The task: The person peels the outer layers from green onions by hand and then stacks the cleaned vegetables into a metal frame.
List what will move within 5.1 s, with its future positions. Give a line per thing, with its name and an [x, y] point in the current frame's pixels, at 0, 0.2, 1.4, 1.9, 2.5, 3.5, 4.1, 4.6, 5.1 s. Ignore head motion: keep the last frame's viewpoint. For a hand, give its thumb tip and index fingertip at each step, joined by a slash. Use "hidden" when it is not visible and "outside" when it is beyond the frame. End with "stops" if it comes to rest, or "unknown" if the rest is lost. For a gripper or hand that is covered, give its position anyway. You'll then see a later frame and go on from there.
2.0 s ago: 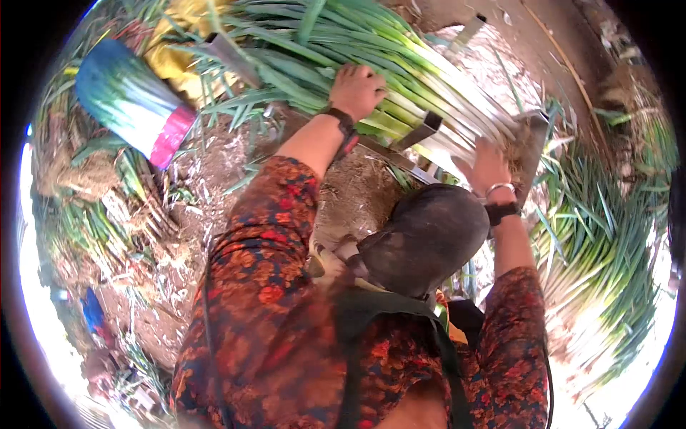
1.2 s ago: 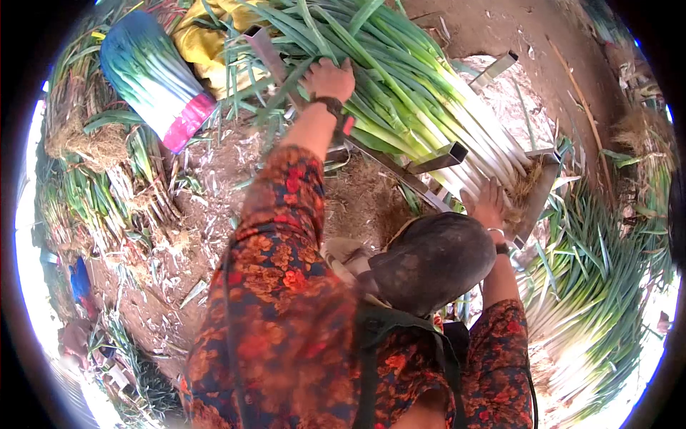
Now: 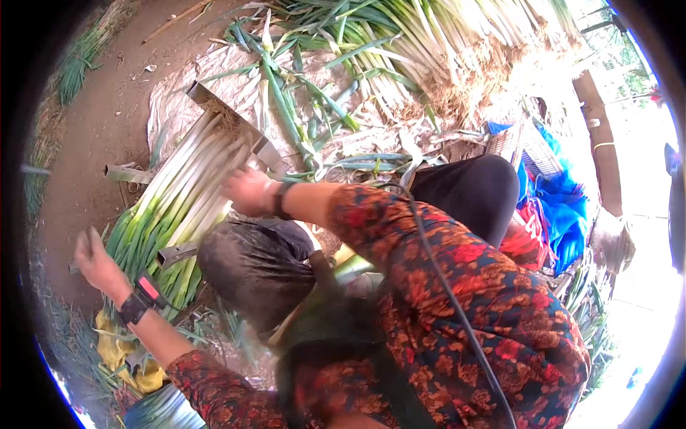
bunch of green onions: [375, 77] [375, 77] [370, 63] [359, 46] [351, 107] [312, 112] [116, 253] [146, 213] [147, 210]
left hand: [91, 233]/[82, 231] [153, 120]/[149, 107] [314, 92]/[314, 90] [321, 79]/[319, 76] [299, 77]/[298, 82] [300, 69]/[311, 71] [121, 255]/[136, 254] [162, 220]/[152, 208] [159, 215]/[154, 212]
right hand: [236, 207]/[226, 190] [292, 224]/[288, 218] [388, 97]/[402, 90] [367, 89]/[375, 93] [388, 180]/[390, 185] [465, 308]/[449, 265] [207, 160]/[193, 150] [215, 145]/[215, 137] [192, 164]/[194, 147]

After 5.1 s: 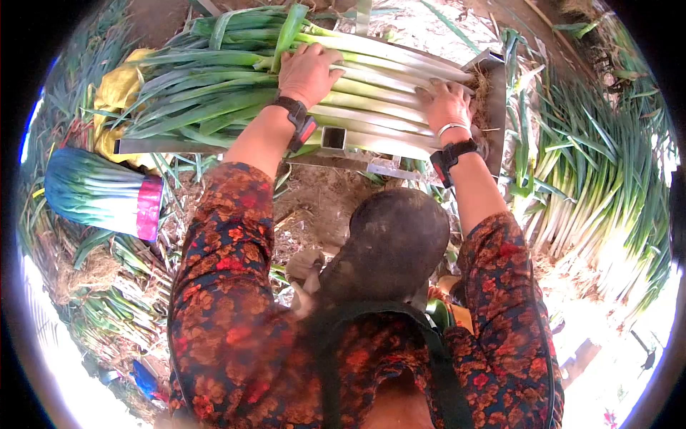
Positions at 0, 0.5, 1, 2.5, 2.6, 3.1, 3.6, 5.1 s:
bunch of green onions: [345, 58] [330, 52] [297, 49] hidden hidden hidden hidden hidden
loose green onion leaf: [288, 32] [291, 11] [203, 24] hidden hidden hidden hidden hidden
pair of green onions: hidden hidden hidden [521, 190] [521, 190] [521, 190] [516, 194] [531, 234]
left hand: [341, 73]/[338, 63] [324, 40]/[322, 32] [204, 41]/[196, 39] [272, 80]/[271, 57] [270, 76]/[268, 54] [615, 215]/[619, 193] [559, 225]/[559, 221] [556, 192]/[549, 186]
right hand: [422, 91]/[435, 81] [417, 98]/[436, 82] [418, 100]/[435, 81] [417, 103]/[425, 85] [414, 99]/[432, 81] [466, 244]/[471, 238] [495, 251]/[499, 254] [510, 305]/[502, 296]

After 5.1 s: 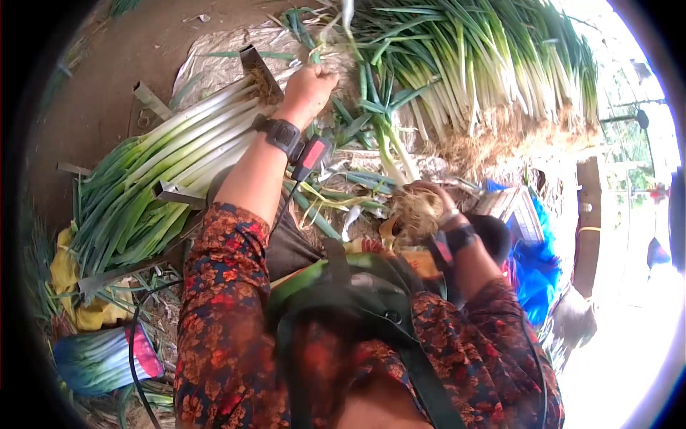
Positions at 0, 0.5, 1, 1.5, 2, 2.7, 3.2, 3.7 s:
pair of green onions: [383, 127] [467, 166] [439, 145] [316, 181] [293, 172] [92, 146] [180, 197] [184, 194]
left hand: [335, 78]/[331, 81] [431, 174]/[458, 131] [463, 177]/[467, 174] [358, 230]/[360, 192] [335, 212]/[327, 164] [56, 220]/[46, 180] [166, 210]/[166, 185] [166, 212]/[152, 196]
right hand: [416, 190]/[404, 190] [508, 299]/[505, 286] [491, 328]/[492, 304] [490, 214]/[490, 191] [485, 171]/[479, 156] [245, 106]/[247, 63] [262, 132]/[260, 125] [269, 136]/[266, 119]

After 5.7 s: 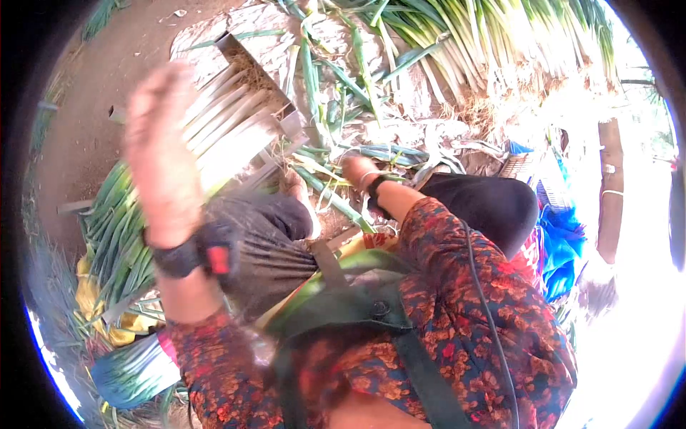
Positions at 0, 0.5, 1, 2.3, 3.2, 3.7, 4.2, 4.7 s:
small bunch of green onions: [389, 54] [393, 40] [394, 16] [393, 199] [137, 211] hidden hidden hidden
left hand: [182, 84]/[182, 72] [324, 58]/[327, 58] [338, 52]/[337, 52] [395, 155]/[396, 147] [159, 199]/[150, 184] [134, 181]/[127, 172] [301, 67]/[302, 62] [306, 59]/[307, 56]
right hand: [347, 173]/[348, 170] [404, 93]/[407, 94] [383, 78]/[384, 83] [482, 303]/[462, 276] [240, 119]/[238, 109] [338, 206]/[328, 196] [403, 148]/[413, 140] [357, 207]/[357, 179]

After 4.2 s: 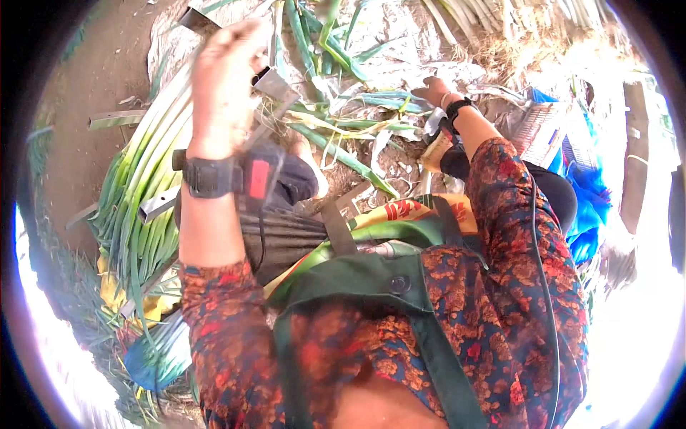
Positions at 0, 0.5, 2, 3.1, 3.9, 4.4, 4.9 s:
handful of onion leaf scraps: [324, 41] [324, 41] [291, 7] outside [461, 72] [362, 63] hidden
left hand: [243, 26]/[250, 19] [255, 15]/[257, 11] [221, 15]/[221, 8] [200, 30]/[205, 32] [257, 10]/[260, 16] [214, 57]/[219, 57] [257, 66]/[255, 64]
right hand: [410, 95]/[422, 85] [364, 161]/[362, 131] [288, 41]/[291, 12] outside [510, 85]/[512, 62] outside unknown

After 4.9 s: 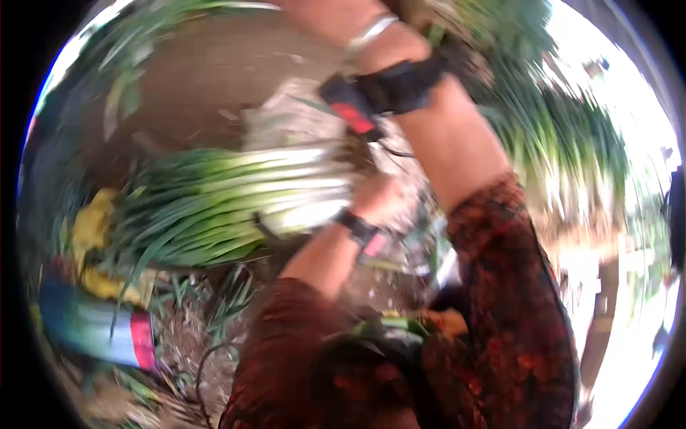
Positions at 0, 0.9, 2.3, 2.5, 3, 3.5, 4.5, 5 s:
bunch of green onions: hidden [513, 179] [429, 184] [433, 183] [427, 168] [422, 182] [232, 184] [240, 168]
left hand: [403, 199]/[398, 196] [456, 233]/[453, 224] [433, 190]/[428, 193] [436, 175]/[435, 181] [442, 183]/[442, 190] [419, 142]/[420, 146] [236, 191]/[231, 169] [238, 184]/[239, 163]
right hand: [269, 10]/outside [502, 215]/[507, 219] [427, 233]/[427, 225] [449, 244]/[438, 249] [436, 226]/[438, 223] [453, 295]/[454, 274] [357, 185]/[348, 166] [356, 169]/[343, 154]

